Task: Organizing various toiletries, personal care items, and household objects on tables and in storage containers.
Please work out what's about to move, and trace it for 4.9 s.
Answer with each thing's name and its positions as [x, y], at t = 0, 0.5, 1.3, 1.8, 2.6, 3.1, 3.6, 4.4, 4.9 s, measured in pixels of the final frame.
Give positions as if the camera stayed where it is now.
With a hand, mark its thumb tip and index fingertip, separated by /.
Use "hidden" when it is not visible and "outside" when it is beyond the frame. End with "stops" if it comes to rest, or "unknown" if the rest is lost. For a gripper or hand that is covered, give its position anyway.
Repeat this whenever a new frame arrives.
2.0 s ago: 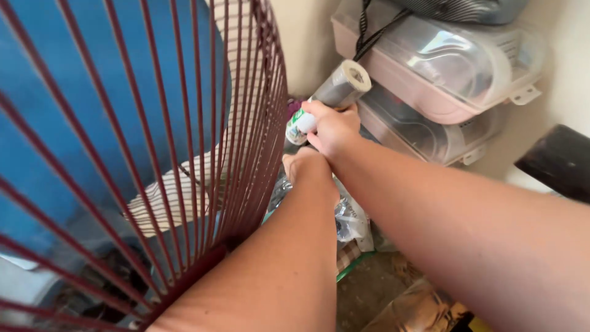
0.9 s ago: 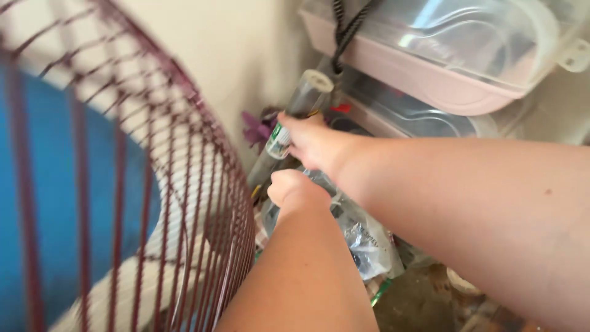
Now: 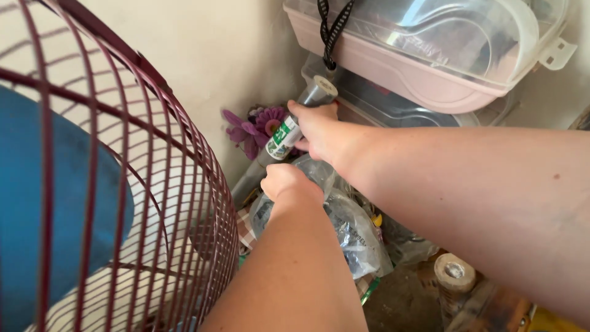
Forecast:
gray roll with green and white label: [286, 136] [234, 119] [248, 109] [236, 118] [214, 107] [214, 113] [214, 113] hidden hidden
left hand: [275, 169]/[287, 166] [266, 188]/[269, 188] [268, 170]/[271, 171] [267, 163]/[262, 169] [263, 164]/[261, 166] [273, 164]/[269, 168] [312, 159]/[290, 167] unknown
right hand: [291, 101]/[320, 107] [222, 84]/[246, 71] [242, 73]/[276, 59] [242, 98]/[264, 79] [212, 92]/[215, 77] [237, 104]/[235, 87] [289, 115]/[288, 95] unknown

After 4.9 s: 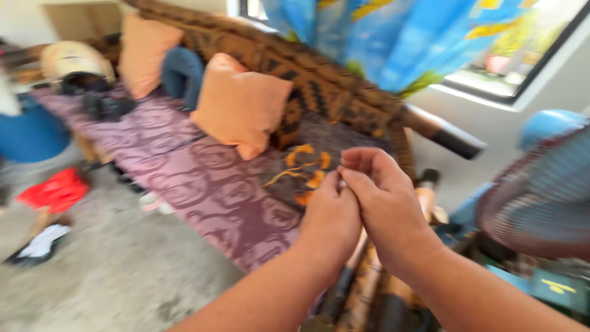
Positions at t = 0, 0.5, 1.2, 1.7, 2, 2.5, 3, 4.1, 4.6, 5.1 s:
pair of black sandals: [107, 107] [107, 107] [107, 107] [107, 107] [112, 105] [111, 115] [23, 149] [96, 207] [153, 207] [180, 208]
left hand: [350, 180]/[358, 172] [151, 140]/[161, 133] outside/[13, 84] [36, 77]/[49, 79] [54, 83]/[63, 86] [49, 101]/[59, 106] outside [76, 213]/[85, 213] [134, 217]/[141, 218] [158, 227]/[165, 225]
right hand: [349, 170]/[345, 161] [149, 138]/[144, 133] outside [29, 70]/[32, 71] [81, 94]/[93, 87] [81, 101]/[95, 103] outside/[2, 140] [81, 205]/[90, 209] [146, 206]/[155, 210] [181, 206]/[191, 206]

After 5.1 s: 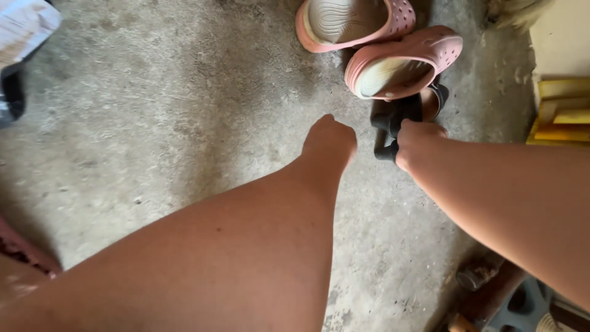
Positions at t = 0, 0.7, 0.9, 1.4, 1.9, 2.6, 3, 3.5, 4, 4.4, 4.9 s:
pair of black sandals: [404, 115] [389, 148] [389, 148] hidden hidden hidden hidden hidden hidden hidden hidden
pink clog: [403, 66] [421, 56] [407, 60] [407, 63] [407, 63] [407, 63] hidden hidden hidden hidden hidden
left hand: [339, 147]/[345, 137] [312, 108]/[304, 99] [308, 105]/[301, 98] [282, 88]/[266, 70] [246, 60]/[224, 59] unknown
right hand: [413, 117]/[437, 133] [409, 92]/[392, 89] [377, 51]/[388, 61] [284, 25]/[296, 13] [241, 34]/[241, 35] unknown

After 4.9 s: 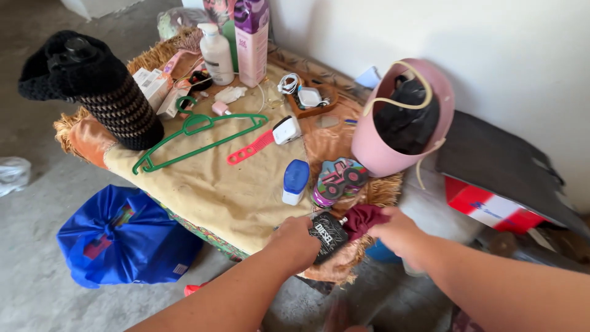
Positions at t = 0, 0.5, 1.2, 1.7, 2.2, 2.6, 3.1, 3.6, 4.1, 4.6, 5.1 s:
maroon fabric scrunchie: [364, 220] [354, 200] [429, 111] [394, 115] [394, 115] [394, 115] hidden hidden hidden hidden hidden
purple tractor-print tin: [339, 181] [339, 181] [339, 181] [325, 200] [359, 165] [436, 142] [385, 140] [397, 136] stops
translucent jar with blue lid: [295, 182] [295, 182] [295, 183] [294, 185] [293, 148] [361, 97] [346, 117] [317, 147] [293, 169] [310, 172] [309, 179]
small white bottle: [286, 130] [286, 130] [286, 130] [286, 130] [286, 130] [286, 130] [286, 130] [286, 130] [279, 137] [276, 146] [276, 159]
left hand: [311, 241]/[310, 227] [345, 161]/[335, 157] [344, 123]/[348, 121] [299, 201]/[284, 168] [301, 154]/[283, 133] [376, 102]/[346, 82] [366, 122]/[329, 108] [334, 157]/[301, 142] [308, 178]/[277, 165] [316, 182]/[304, 152] [318, 194]/[300, 166]
right hand: [370, 232]/[379, 213] [367, 179]/[359, 181] [385, 144]/[378, 134] [341, 198]/[313, 162] [364, 157]/[361, 117] [429, 125]/[417, 130] [407, 149]/[378, 107] [341, 130]/[332, 122] [291, 147]/[271, 131] [286, 148]/[263, 148] [305, 144]/[305, 144]

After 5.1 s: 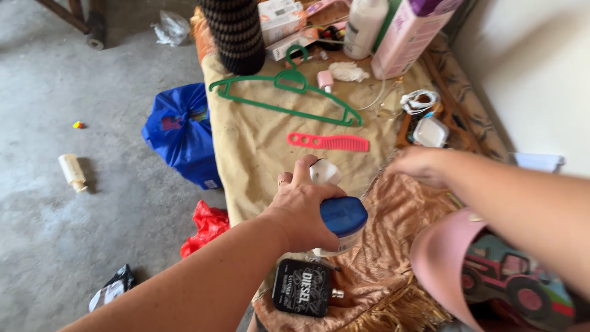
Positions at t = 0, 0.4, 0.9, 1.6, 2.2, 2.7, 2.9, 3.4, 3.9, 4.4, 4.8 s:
translucent jar with blue lid: [342, 221] [315, 226] [319, 222] [235, 222] [136, 260] [265, 191] [279, 189] [330, 155] [353, 198] [331, 196] [309, 215]
small white bottle: [324, 172] [292, 182] [296, 178] [199, 182] [90, 228] [238, 154] [255, 148] [288, 117] [346, 149] [311, 154] [288, 180]
small blue and yellow stick: [457, 196] [457, 196] [453, 197] [287, 170] [203, 207] [151, 230] stops
green plastic hanger: [289, 93] [289, 93] [289, 93] [289, 93] [289, 93] [296, 89] [294, 97] [315, 96] [280, 135] [245, 202] [245, 202]
pink charger with white cable: [324, 79] [324, 79] [324, 79] [324, 79] [324, 79] [324, 79] [324, 79] [324, 79] [344, 109] stops
crumpled white tissue: [348, 72] [348, 72] [348, 72] [348, 72] [348, 72] [348, 72] [348, 72] [348, 72] [348, 72] [348, 72] [320, 54]
left hand: [332, 248]/[344, 200] [308, 253]/[315, 205] [314, 248]/[319, 202] [231, 252]/[232, 197] [131, 290]/[130, 236] [260, 219]/[261, 172] [270, 214]/[276, 170] [326, 170]/[312, 129] [344, 225]/[357, 180] [328, 224]/[335, 179] [305, 238]/[309, 197]
right hand: [386, 173]/[387, 174] [424, 167]/[430, 170] [459, 207]/[473, 202] [300, 158]/[300, 171] [303, 167]/[307, 160] [343, 114]/[357, 104] [345, 117]/[353, 111] [379, 113]/[384, 111] [356, 112]/[350, 108] [343, 100]/[330, 92] [335, 63]/[326, 63]

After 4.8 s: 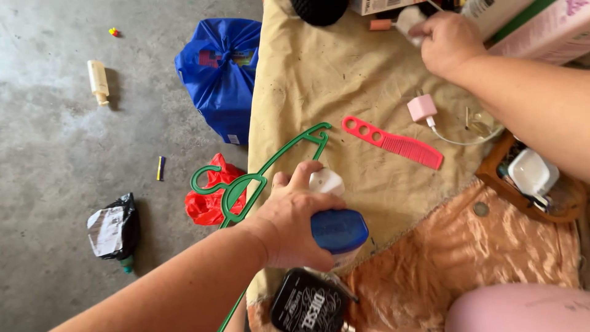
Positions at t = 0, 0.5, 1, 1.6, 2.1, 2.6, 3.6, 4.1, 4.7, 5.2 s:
translucent jar with blue lid: [338, 236] [341, 215] stops
small white bottle: [325, 183] [325, 165] [323, 164] [325, 163] [325, 163] [322, 164] [319, 164] [322, 164] stops
crumpled white tissue: [411, 23] hidden hidden [414, 20] [402, 21] [368, 76] [212, 156] stops
lip gloss tube with peach cap: [385, 25] [385, 25] [385, 25] [385, 25] [385, 25] [343, 94] [341, 99] [338, 101] [540, 149] [559, 186]
left hand: [326, 266]/[344, 211] [333, 232]/[344, 183] [330, 228]/[343, 180] [333, 226]/[345, 179] [334, 228]/[345, 181] stops

